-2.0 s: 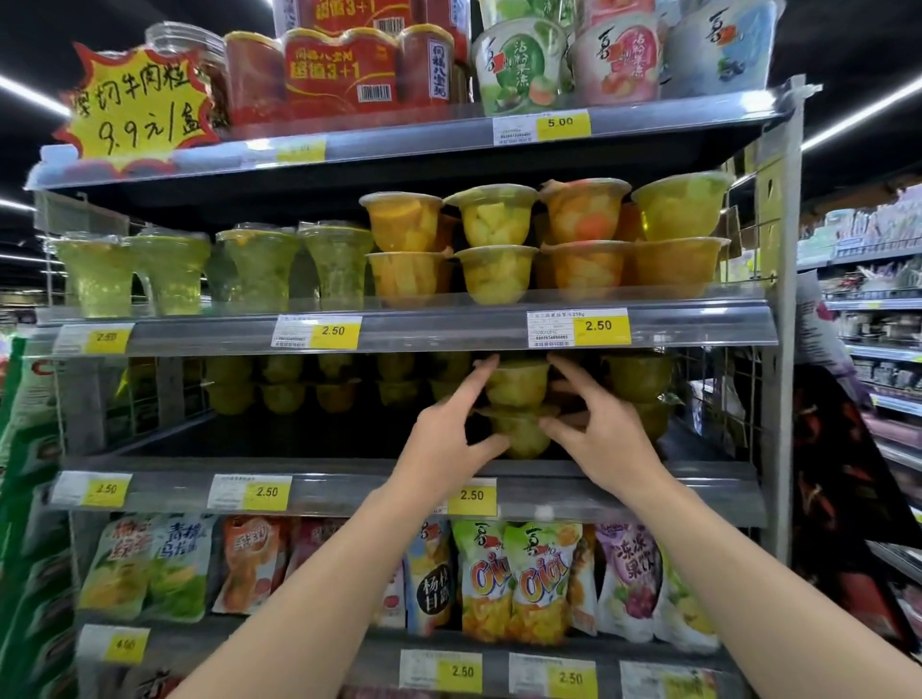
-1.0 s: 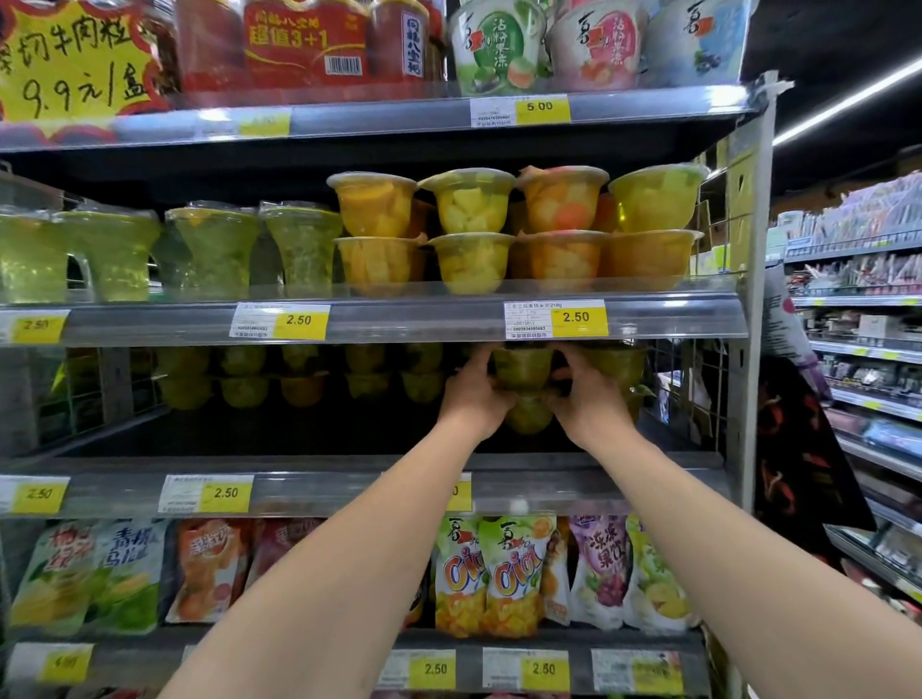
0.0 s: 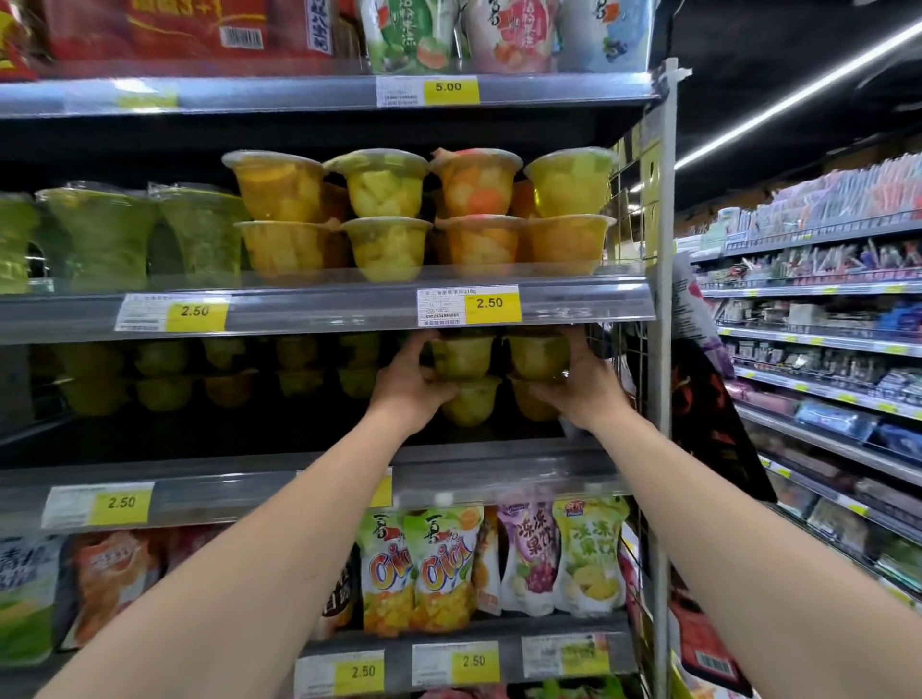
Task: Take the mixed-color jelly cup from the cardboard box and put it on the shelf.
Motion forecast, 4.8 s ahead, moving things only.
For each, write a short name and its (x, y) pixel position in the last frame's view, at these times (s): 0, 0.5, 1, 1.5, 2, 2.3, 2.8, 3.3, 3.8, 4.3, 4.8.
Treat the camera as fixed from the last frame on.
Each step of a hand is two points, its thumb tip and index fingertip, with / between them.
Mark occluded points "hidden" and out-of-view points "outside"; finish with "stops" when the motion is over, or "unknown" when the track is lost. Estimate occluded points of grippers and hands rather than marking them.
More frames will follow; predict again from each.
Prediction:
yellow-green jelly cup: (461, 355) (479, 356) (499, 356) (490, 353) stops
yellow-green jelly cup: (468, 401) (487, 401) (505, 400) (495, 398) stops
left hand: (455, 385)/(440, 336) (476, 387)/(460, 337) (499, 383)/(471, 325) (448, 437)/(439, 387) outside outside outside outside outside outside outside
right hand: (528, 388)/(557, 327) (553, 384)/(585, 327) (555, 388)/(614, 313) (512, 460)/(556, 394) outside outside outside outside outside outside outside

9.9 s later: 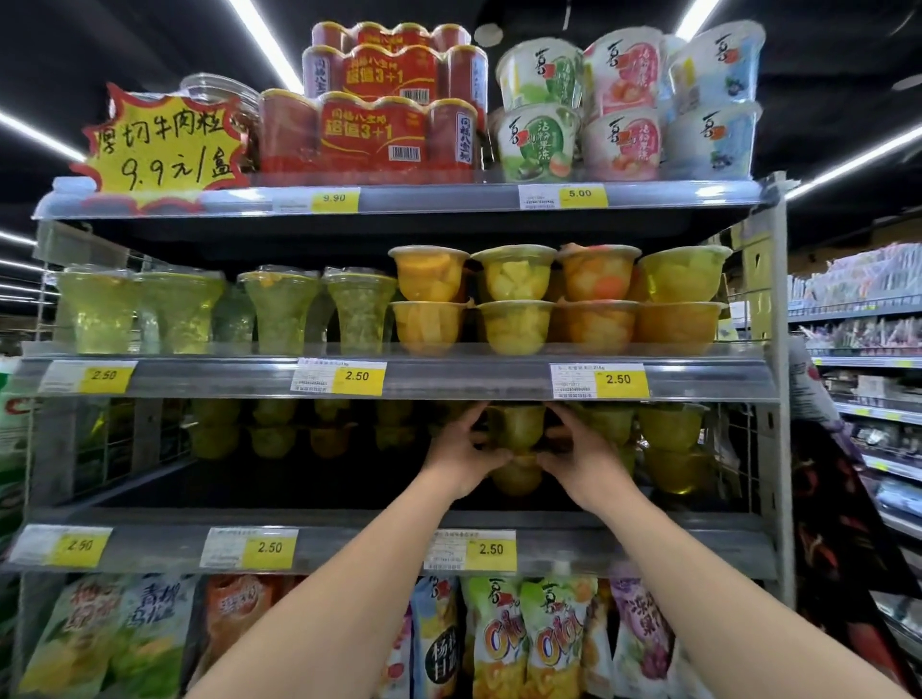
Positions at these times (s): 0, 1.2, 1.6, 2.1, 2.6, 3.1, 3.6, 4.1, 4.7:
left hand: (512, 455)/(485, 397) outside/(425, 678) outside outside outside outside outside outside outside
right hand: (535, 454)/(545, 398) outside outside outside outside outside outside outside outside

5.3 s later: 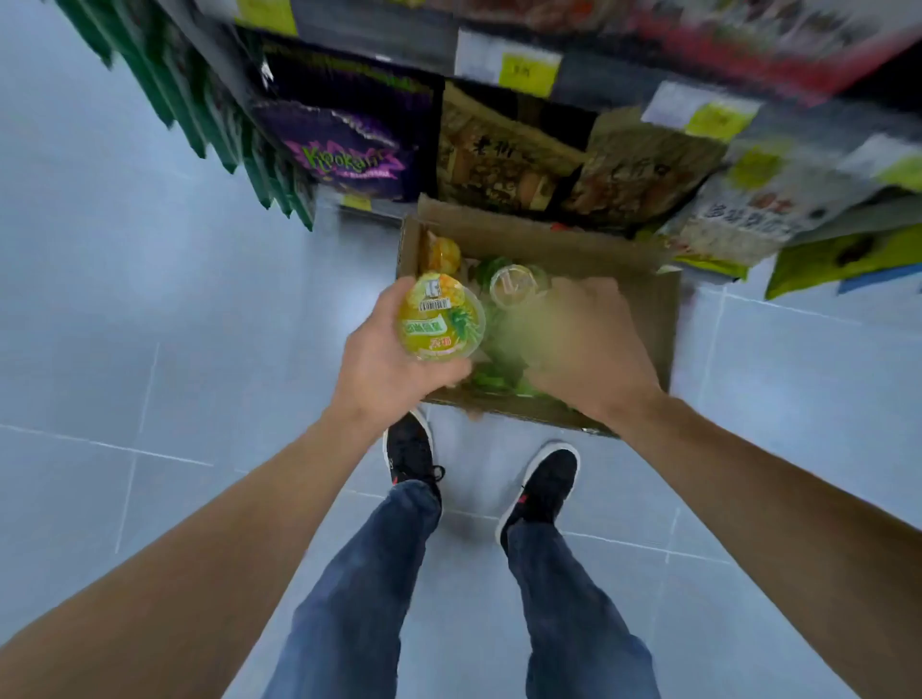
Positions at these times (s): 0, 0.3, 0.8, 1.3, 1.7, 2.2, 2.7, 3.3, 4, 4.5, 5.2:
pineapple jelly cup: (530, 329) outside hidden hidden hidden hidden hidden hidden hidden hidden hidden
left hand: (470, 365)/(419, 285) (596, 542)/(380, 67) unknown
right hand: (528, 373)/(555, 283) (894, 606)/outside unknown

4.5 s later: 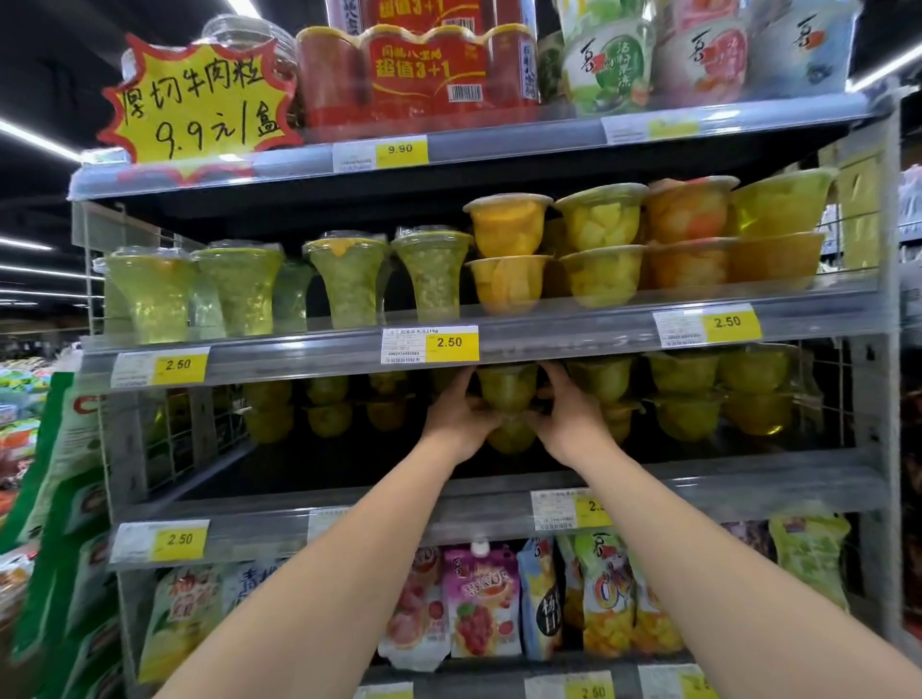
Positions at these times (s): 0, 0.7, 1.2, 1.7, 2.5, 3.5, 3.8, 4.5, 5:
left hand: (517, 419)/(482, 359) (495, 417)/(461, 368) (513, 562)/(480, 503) outside outside outside outside outside outside
right hand: (523, 408)/(537, 353) (537, 438)/(557, 382) (574, 590)/(572, 517) outside outside outside outside outside outside

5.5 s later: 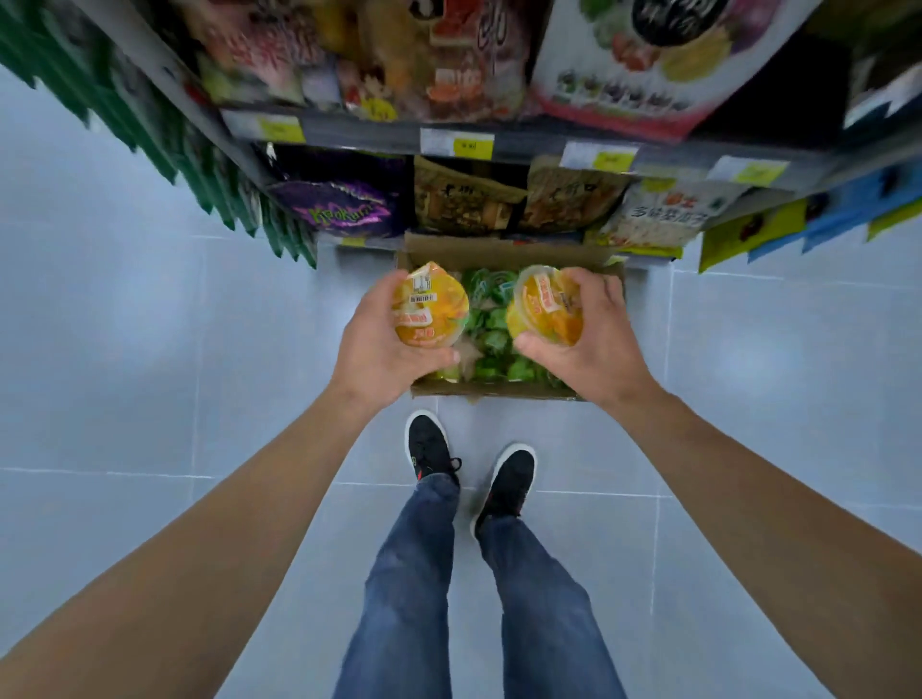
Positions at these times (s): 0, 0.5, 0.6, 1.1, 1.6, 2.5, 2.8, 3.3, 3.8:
orange-lidded fruit jelly cup: (429, 306) (459, 467) hidden hidden hidden hidden hidden hidden hidden
orange-lidded fruit jelly cup: (546, 306) outside hidden hidden hidden hidden hidden hidden hidden
left hand: (463, 357)/(411, 281) outside/(371, 273) unknown
right hand: (511, 343)/(560, 276) outside unknown

